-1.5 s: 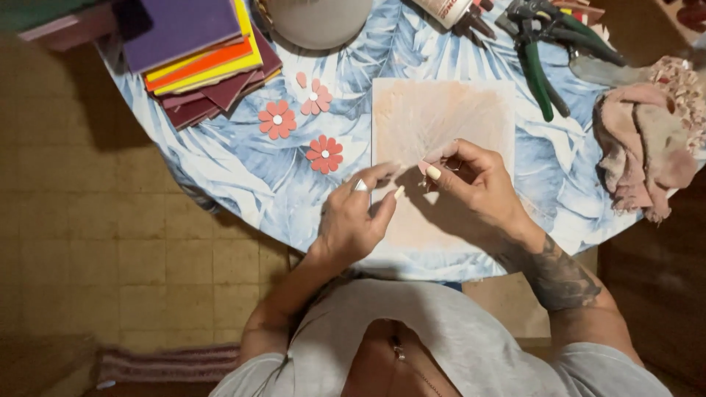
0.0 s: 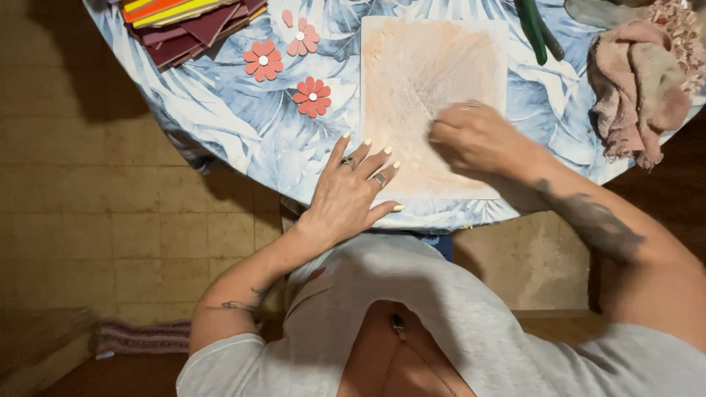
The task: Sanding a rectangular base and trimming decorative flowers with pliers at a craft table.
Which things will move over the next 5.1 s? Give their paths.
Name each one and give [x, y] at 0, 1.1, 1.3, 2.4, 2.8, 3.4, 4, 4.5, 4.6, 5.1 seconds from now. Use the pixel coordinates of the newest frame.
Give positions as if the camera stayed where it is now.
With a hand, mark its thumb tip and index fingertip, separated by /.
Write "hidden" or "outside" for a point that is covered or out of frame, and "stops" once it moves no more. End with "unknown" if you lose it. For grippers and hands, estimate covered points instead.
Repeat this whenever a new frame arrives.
small pink petal tile: hidden hidden [438, 129] [352, 98] [316, 23] [270, 14] hidden hidden hidden [269, 31]
small pink petal tile: [288, 19] [288, 19] [288, 19] [288, 19] [288, 19] hidden hidden [405, 90] [435, 111] [510, 119]
left hand: [400, 204]/[396, 169] [403, 184]/[399, 159] [409, 151]/[409, 127] [351, 104]/[347, 81] [263, 26]/[266, 31] [262, 18]/outside [239, 27]/[251, 13] [262, 23]/[267, 17] [265, 25]/[271, 22] [256, 33]/[266, 23]
right hand: [432, 143]/[434, 142] [457, 136]/[462, 142] [440, 118]/[447, 142] [361, 93]/[361, 84] [319, 18]/[314, 13] [277, 6]/[272, 4] [294, 24]/[284, 14] [400, 85]/[408, 82] [437, 113]/[438, 95] [512, 123]/[512, 101]

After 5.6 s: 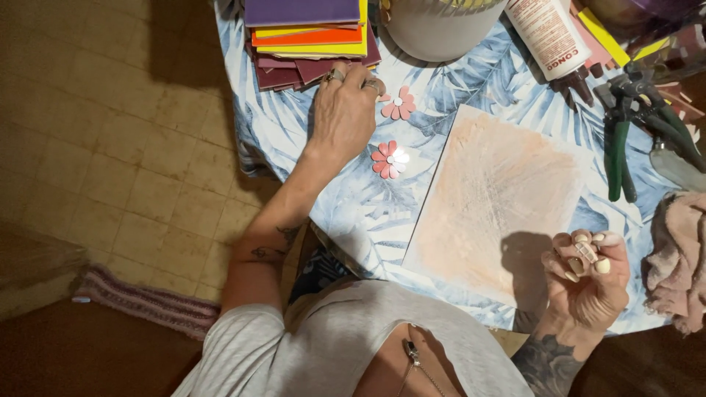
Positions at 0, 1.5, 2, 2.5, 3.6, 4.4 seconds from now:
small pink petal tile: [587, 253] [573, 246] [569, 245] [538, 239] [482, 243] hidden
left hand: [361, 97]/[377, 92] [362, 98]/[376, 91] [360, 99]/[375, 93] [399, 141]/[399, 147] [470, 253]/[483, 238] [460, 266]/[473, 242]
right hand: [594, 264]/[601, 243] [580, 257]/[585, 238] [577, 256]/[582, 238] [542, 245]/[545, 231] [484, 235]/[507, 226] [494, 258]/[496, 264]

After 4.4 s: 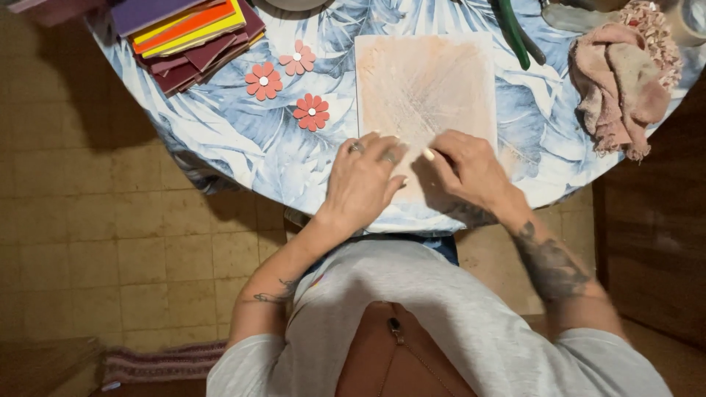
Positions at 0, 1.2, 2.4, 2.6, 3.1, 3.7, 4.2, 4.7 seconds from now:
small pink petal tile: hidden hidden hidden hidden hidden [461, 149] [449, 153] [446, 152]
left hand: [404, 178]/[406, 151] [408, 184]/[411, 154] [407, 184]/[411, 154] [407, 184]/[411, 153] [419, 177]/[412, 146] [450, 167]/[447, 139] [442, 162]/[443, 151] [441, 165]/[439, 146]
right hand: [427, 155]/[434, 161] [391, 78]/[399, 77] [414, 113]/[422, 113] [388, 70]/[392, 71] [482, 147]/[479, 159] [464, 138]/[463, 163] [457, 145]/[459, 168] [449, 151]/[455, 171]

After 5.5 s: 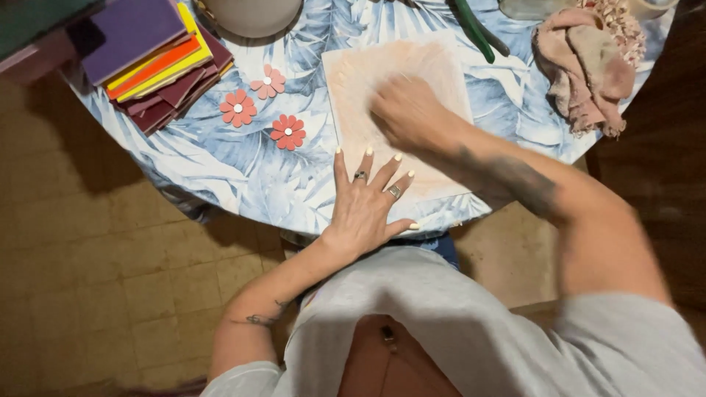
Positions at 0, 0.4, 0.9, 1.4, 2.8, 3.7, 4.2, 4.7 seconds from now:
left hand: [413, 226]/[409, 176] [417, 229]/[410, 176] [412, 229]/[407, 177] [413, 227]/[408, 177] [407, 158]/[396, 138] [409, 233]/[399, 172] stops
right hand: [377, 117]/[384, 117] [387, 122]/[394, 122] [445, 175]/[451, 172] [414, 145]/[422, 143] [413, 138]/[424, 154] [390, 134]/[391, 130] [453, 113]/[459, 113] [426, 134]/[450, 143]

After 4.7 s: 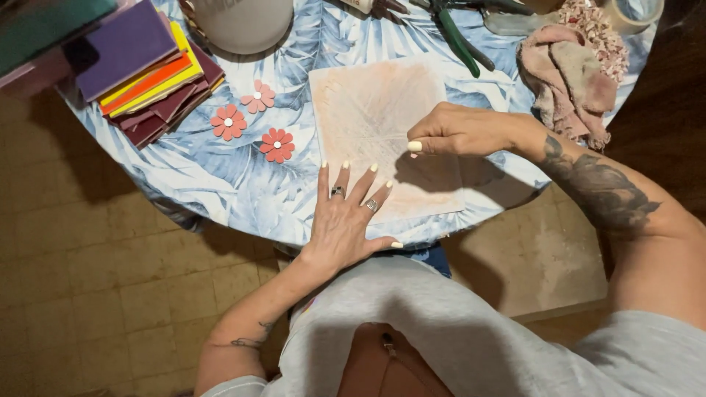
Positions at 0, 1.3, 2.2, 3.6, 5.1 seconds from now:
left hand: [396, 243]/[388, 186] [383, 187]/[377, 150] [377, 193]/[367, 161] [375, 175]/[375, 155] [368, 208]/[360, 172]
right hand: [411, 148]/[435, 156] [378, 153]/[390, 171] [401, 169]/[412, 173] [381, 164]/[389, 173] [426, 185]/[429, 177]

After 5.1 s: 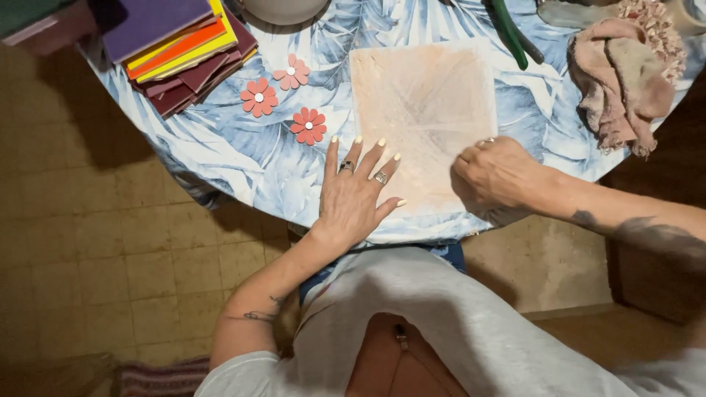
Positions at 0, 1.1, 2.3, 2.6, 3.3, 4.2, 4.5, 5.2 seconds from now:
small pink petal tile: hidden [441, 141] [430, 160] [434, 168] hidden hidden [448, 148] [436, 168]
left hand: [402, 199]/[397, 161] [412, 179]/[404, 145] [431, 168]/[423, 159] [434, 177]/[424, 165] [404, 205]/[403, 170] [405, 206]/[405, 172] [416, 189]/[412, 155] [429, 176]/[435, 153]
right hand: [462, 180]/[465, 172] [453, 140]/[458, 149] [431, 156]/[439, 165] [435, 164]/[446, 170] [378, 96]/[390, 105] [434, 160]/[446, 159] [459, 148]/[464, 151] [434, 158]/[442, 171]

